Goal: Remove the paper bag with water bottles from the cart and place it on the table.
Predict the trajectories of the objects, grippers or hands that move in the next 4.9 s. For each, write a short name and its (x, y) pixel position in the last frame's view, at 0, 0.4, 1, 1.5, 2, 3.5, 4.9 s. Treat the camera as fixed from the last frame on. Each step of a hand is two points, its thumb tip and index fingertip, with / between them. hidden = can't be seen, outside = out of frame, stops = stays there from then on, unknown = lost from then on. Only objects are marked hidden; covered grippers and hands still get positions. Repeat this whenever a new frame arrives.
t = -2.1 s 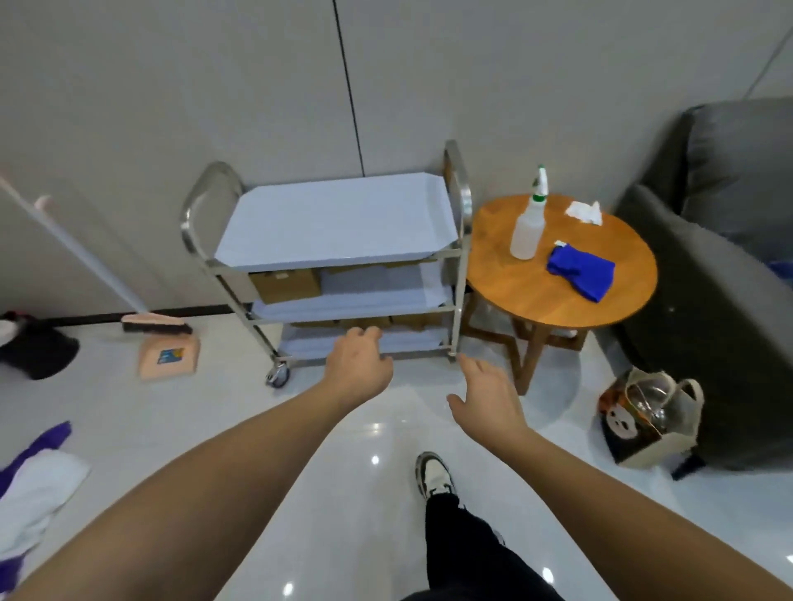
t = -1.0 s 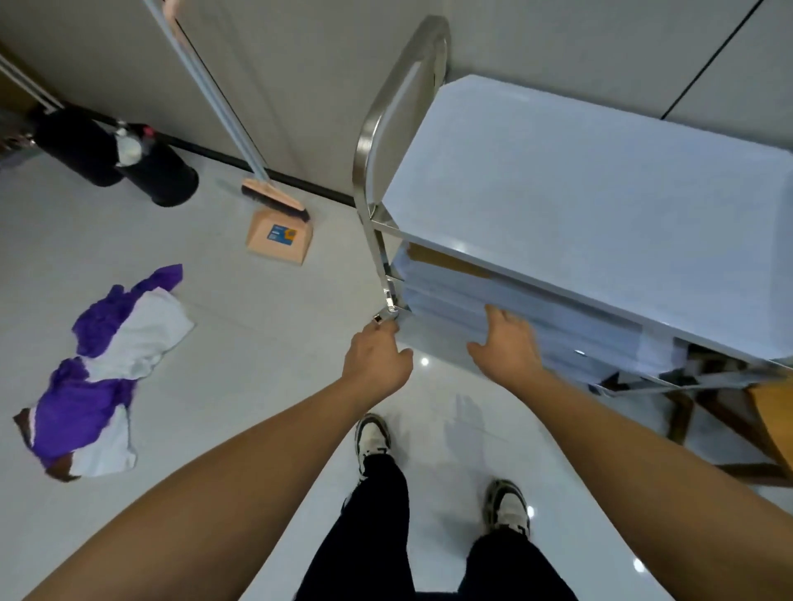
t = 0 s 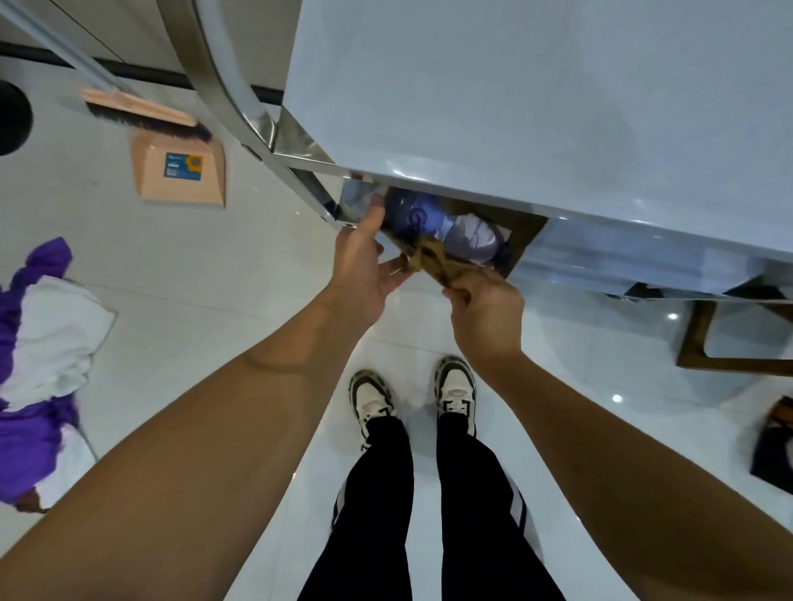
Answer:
brown paper bag with water bottle: (452, 233) (449, 276) (462, 296) (454, 336) (492, 461) outside outside
left hand: (388, 202)/(391, 213) (403, 289)/(392, 268) (423, 296)/(403, 298) (405, 324)/(376, 331) (428, 390)/(421, 390) outside outside
right hand: (451, 291)/(450, 291) (487, 317)/(481, 308) (479, 331)/(476, 339) (458, 344)/(454, 308) (575, 448)/(550, 475) unknown

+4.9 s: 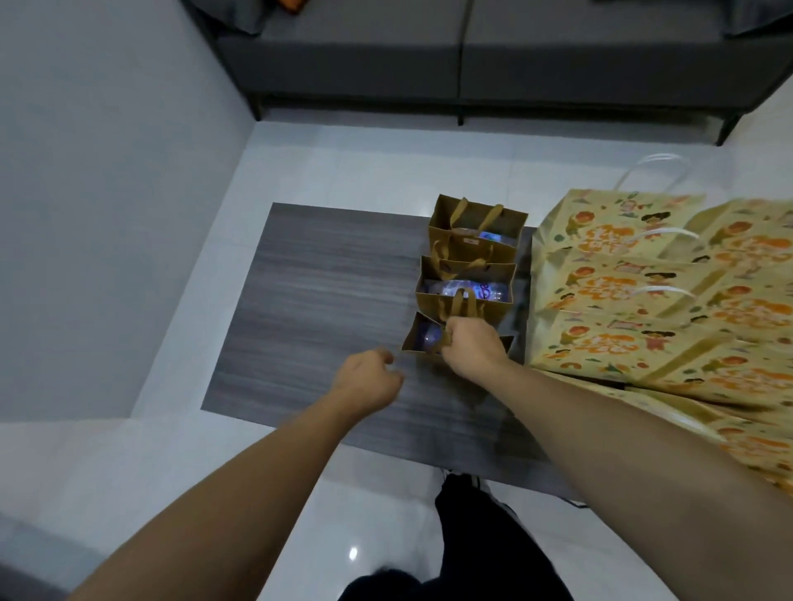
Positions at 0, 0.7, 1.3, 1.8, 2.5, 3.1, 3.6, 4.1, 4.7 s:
brown paper bag with water bottle: (440, 337) (440, 338) (427, 403) hidden hidden hidden hidden hidden hidden
left hand: (401, 370)/(390, 355) (424, 322)/(425, 320) (694, 483)/(727, 429) unknown
right hand: (443, 349)/(443, 346) (449, 319)/(453, 307) (669, 552)/(767, 538) unknown

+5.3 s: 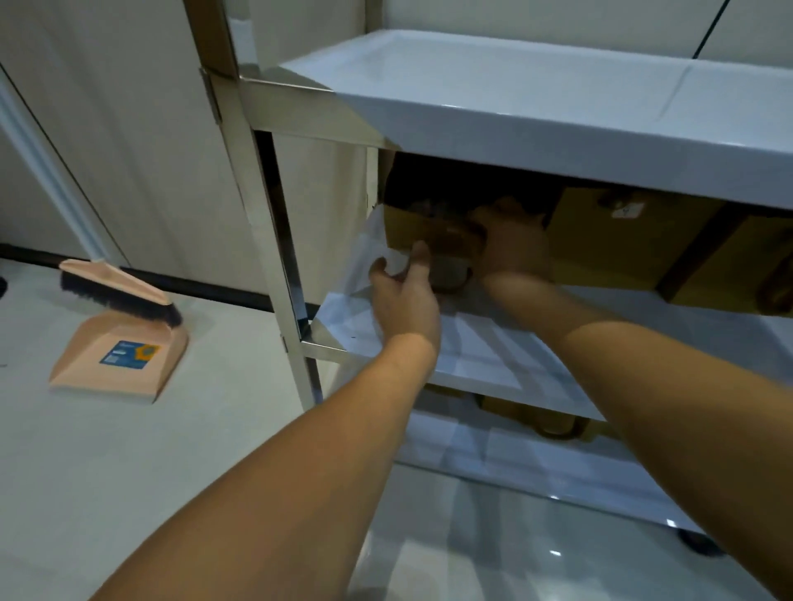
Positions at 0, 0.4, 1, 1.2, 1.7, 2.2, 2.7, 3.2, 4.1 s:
brown paper bag with water bottle: (452, 217) (497, 263) (507, 315) (534, 316) (545, 471) hidden hidden hidden hidden
left hand: (425, 235)/(395, 250) (412, 289)/(426, 280) (451, 378)/(445, 389) (440, 363)/(428, 382) (440, 227)/(410, 246) unknown
right hand: (472, 226)/(474, 213) (523, 326)/(506, 318) (697, 526)/(688, 474) (743, 402)/(772, 373) (709, 378)/(705, 431) unknown

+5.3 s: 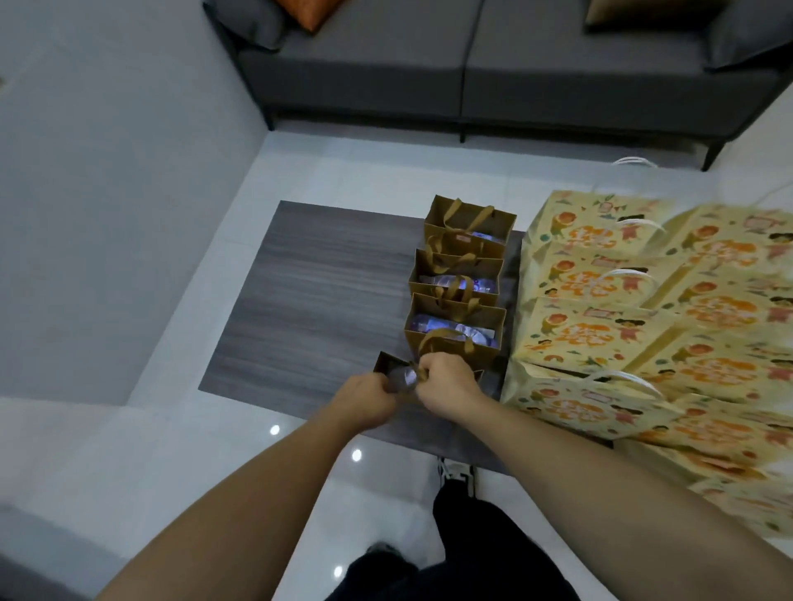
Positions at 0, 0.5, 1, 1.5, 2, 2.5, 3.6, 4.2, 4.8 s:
brown paper bag with water bottle: (409, 377) (425, 370) (442, 388) (442, 388) hidden hidden hidden hidden hidden
left hand: (388, 396)/(388, 396) (407, 357)/(407, 363) (425, 314)/(421, 320) (639, 515)/(661, 489) outside unknown
right hand: (416, 386)/(418, 387) (430, 359)/(436, 362) (446, 352)/(453, 331) (630, 581)/(669, 567) outside unknown

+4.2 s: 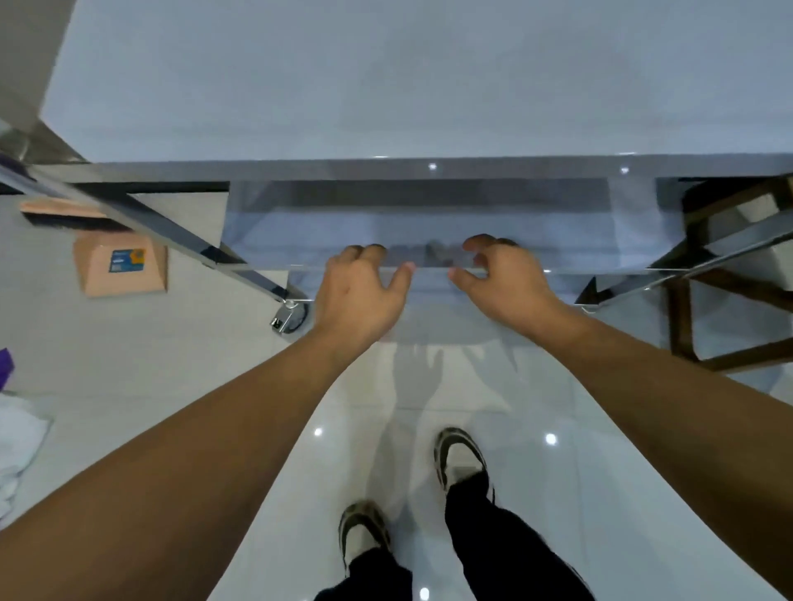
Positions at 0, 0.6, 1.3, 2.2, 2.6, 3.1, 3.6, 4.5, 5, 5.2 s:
brown paper bag with water bottle: (460, 129) (460, 129) (443, 142) (459, 198) (407, 273) outside hidden hidden hidden hidden
left hand: (404, 265)/(384, 258) (408, 194)/(395, 171) (388, 133)/(364, 125) (389, 212)/(392, 199) (376, 295)/(364, 300) (300, 580)/(301, 565) unknown
right hand: (451, 268)/(466, 246) (438, 180)/(461, 114) (427, 226)/(440, 230) (444, 248)/(445, 240) (441, 227)/(462, 271) unknown

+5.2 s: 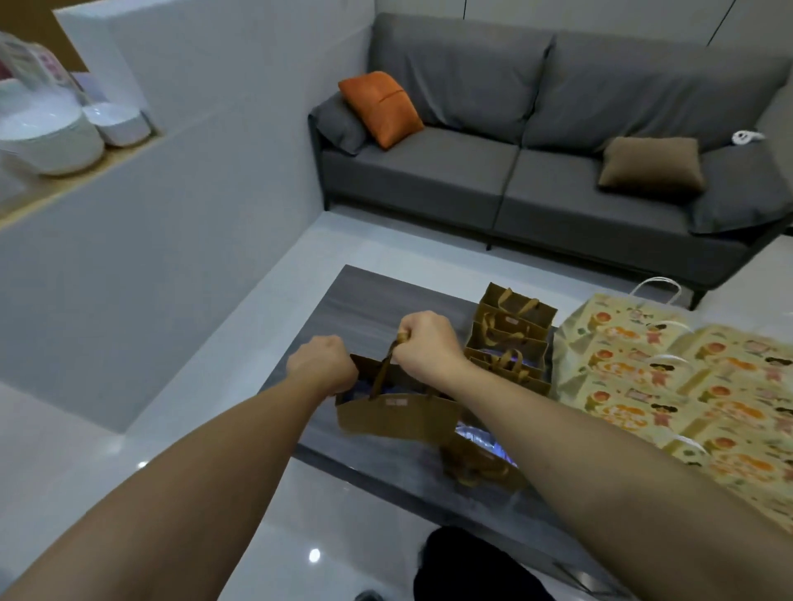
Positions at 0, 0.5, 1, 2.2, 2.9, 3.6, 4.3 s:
brown paper bag with water bottle: (396, 406) (418, 297) (436, 269) (416, 245) hidden hidden hidden
left hand: (341, 374)/(337, 376) (387, 301)/(378, 308) (407, 291)/(404, 290) (441, 249)/(445, 248) outside unknown
right hand: (406, 353)/(403, 353) (416, 298)/(413, 292) (434, 273)/(433, 272) (453, 285)/(472, 276) outside unknown

